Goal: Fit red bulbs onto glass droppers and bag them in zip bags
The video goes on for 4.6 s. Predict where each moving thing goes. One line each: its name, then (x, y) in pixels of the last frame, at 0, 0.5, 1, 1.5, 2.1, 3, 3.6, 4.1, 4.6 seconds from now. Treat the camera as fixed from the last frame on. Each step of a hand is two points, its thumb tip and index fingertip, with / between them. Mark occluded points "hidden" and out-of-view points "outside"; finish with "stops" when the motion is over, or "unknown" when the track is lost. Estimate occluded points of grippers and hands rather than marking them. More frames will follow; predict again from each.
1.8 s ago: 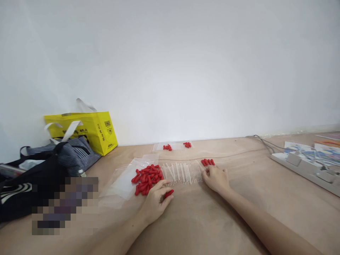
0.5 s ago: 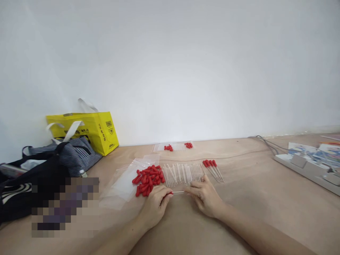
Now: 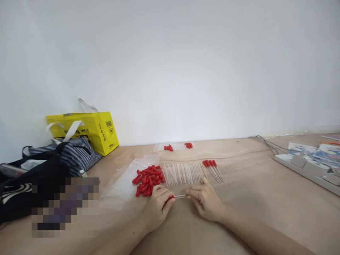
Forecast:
red rubber bulb: (171, 199) (172, 200) (194, 160) (205, 164) stops
glass dropper tube: (181, 196) (181, 198) (202, 166) (211, 171) hidden hidden (213, 173) stops
red rubber bulb: hidden hidden hidden hidden hidden (165, 176) (173, 189) (171, 191) (174, 196)
glass dropper tube: hidden hidden hidden hidden hidden (198, 175) (185, 187) (184, 192) (184, 194)
left hand: (173, 198)/(174, 204) (175, 199)/(176, 205) (166, 190)/(168, 180) (160, 189)/(160, 184) (160, 178)/(163, 171) (162, 181)/(166, 175) (174, 191)/(177, 191) (175, 191)/(176, 193) (177, 196)/(178, 199)
right hand: (192, 196)/(187, 200) (189, 196)/(187, 201) (206, 171)/(203, 172) (215, 167)/(215, 170) (204, 170)/(206, 175) (202, 177)/(201, 179) (196, 194)/(184, 187) (192, 196)/(183, 195) (199, 197)/(189, 198)

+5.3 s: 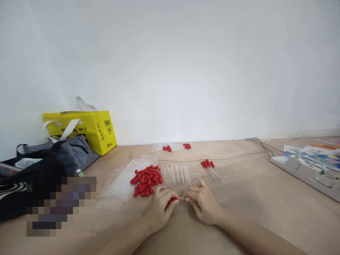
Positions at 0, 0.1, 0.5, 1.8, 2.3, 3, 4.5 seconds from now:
red rubber bulb: (173, 200) (173, 200) (174, 200) (173, 192) (202, 164) (199, 166) (199, 166)
glass dropper tube: (182, 198) (182, 198) (182, 199) (182, 192) (206, 171) hidden (205, 175)
left hand: (177, 199)/(178, 205) (177, 200)/(178, 205) (178, 200)/(178, 206) (174, 193)/(176, 192) (158, 187)/(156, 181) (156, 179)/(154, 181) (173, 192)/(175, 194)
right hand: (189, 198)/(186, 203) (189, 198)/(185, 203) (188, 198)/(187, 205) (193, 193)/(186, 194) (208, 174)/(206, 172) (201, 173)/(202, 177) (188, 200)/(185, 206)

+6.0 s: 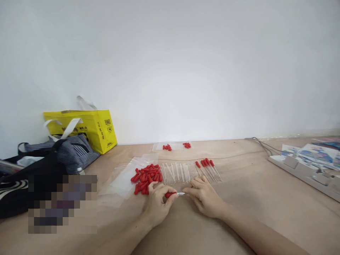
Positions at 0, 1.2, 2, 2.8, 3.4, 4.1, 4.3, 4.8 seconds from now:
red rubber bulb: (171, 195) (197, 164) stops
glass dropper tube: (182, 193) hidden hidden (205, 174) stops
red rubber bulb: hidden hidden (173, 195) (168, 186) (168, 188) (170, 196) (172, 198) (172, 195)
glass dropper tube: hidden hidden (195, 177) (181, 186) (180, 188) (180, 195) (181, 197) (182, 194)
left hand: (177, 195)/(176, 197) (151, 187)/(153, 186) (173, 196)/(176, 199) (168, 188)/(171, 185) (170, 189)/(173, 188) (175, 197)/(175, 200) (176, 198)/(175, 202) (177, 196)/(177, 200)
right hand: (190, 195)/(182, 195) (202, 170)/(203, 173) (201, 180)/(196, 179) (190, 193)/(181, 188) (188, 194)/(179, 191) (191, 197)/(184, 199) (189, 197)/(184, 201) (188, 196)/(182, 198)

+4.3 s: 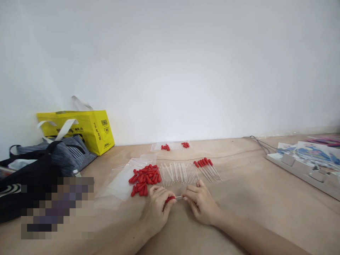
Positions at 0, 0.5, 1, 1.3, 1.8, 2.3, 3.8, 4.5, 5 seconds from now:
red rubber bulb: (171, 199) (172, 196) (197, 164) stops
glass dropper tube: (180, 198) (181, 195) (204, 169) (202, 171) hidden hidden (203, 173) stops
red rubber bulb: hidden hidden hidden hidden hidden (173, 199) (166, 190) (170, 201) (172, 193)
glass dropper tube: hidden hidden hidden hidden hidden hidden (177, 190) (180, 199) (181, 192)
left hand: (175, 199)/(174, 203) (176, 197)/(176, 201) (156, 188)/(153, 185) (157, 190)/(155, 186) (155, 181)/(154, 183) (165, 203)/(168, 203) (170, 190)/(172, 195) (175, 201)/(176, 206) (173, 194)/(175, 191)
right hand: (188, 198)/(183, 202) (187, 196)/(181, 198) (207, 171)/(205, 168) (206, 170)/(205, 172) (198, 171)/(200, 174) (201, 173)/(201, 177) (185, 194)/(180, 198) (187, 198)/(185, 203) (188, 192)/(185, 195)

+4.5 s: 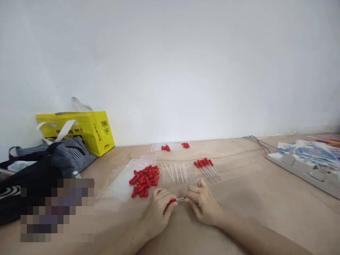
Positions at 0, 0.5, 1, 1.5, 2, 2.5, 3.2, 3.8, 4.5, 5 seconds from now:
red rubber bulb: (172, 202) (173, 194) (197, 164) (196, 165) (196, 165) (196, 165) (196, 165) (196, 165) (196, 165) hidden
glass dropper tube: (181, 200) (182, 193) (201, 169) (202, 171) (202, 172) (203, 174) (203, 174) (203, 174) (203, 174) hidden
red rubber bulb: hidden hidden hidden hidden (170, 199) (169, 191) (169, 197) (172, 202) (172, 197) (194, 163)
glass dropper tube: hidden hidden hidden hidden (191, 168) (182, 189) (180, 197) (182, 200) (183, 198) (198, 169)
left hand: (176, 202)/(177, 207) (174, 195)/(176, 191) (153, 188)/(151, 185) (155, 182)/(154, 184) (163, 201)/(169, 197) (170, 193)/(171, 195) (173, 196)/(173, 199) (176, 201)/(177, 205) (174, 200)/(177, 198) (155, 185)/(155, 182)
right hand: (188, 199)/(186, 204) (189, 193)/(186, 195) (202, 172)/(201, 173) (198, 171)/(199, 176) (198, 171)/(198, 174) (195, 194)/(184, 193) (191, 200)/(186, 204) (192, 201)/(186, 205) (188, 199)/(186, 201) (199, 171)/(199, 173)

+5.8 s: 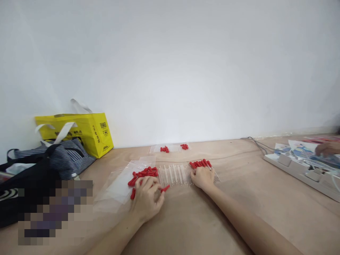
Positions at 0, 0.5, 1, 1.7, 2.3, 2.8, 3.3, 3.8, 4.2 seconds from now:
red rubber bulb: (165, 188) (171, 200) (170, 192) (169, 199) (170, 203) (171, 197) (192, 165) stops
glass dropper tube: hidden (191, 168) (180, 192) (179, 198) (180, 202) (179, 197) (198, 171) hidden hidden
left hand: (160, 191)/(162, 191) (172, 200)/(174, 203) (170, 194)/(173, 193) (173, 199)/(173, 202) (175, 204)/(175, 209) (174, 198)/(176, 202) (160, 186)/(155, 184) (152, 184)/(153, 186) (151, 185)/(150, 181)
right hand: (193, 171)/(195, 176) (194, 170)/(194, 175) (191, 198)/(181, 195) (188, 199)/(179, 198) (187, 200)/(183, 205) (186, 199)/(181, 202) (202, 171)/(201, 170) (195, 170)/(196, 174) (194, 172)/(193, 176)

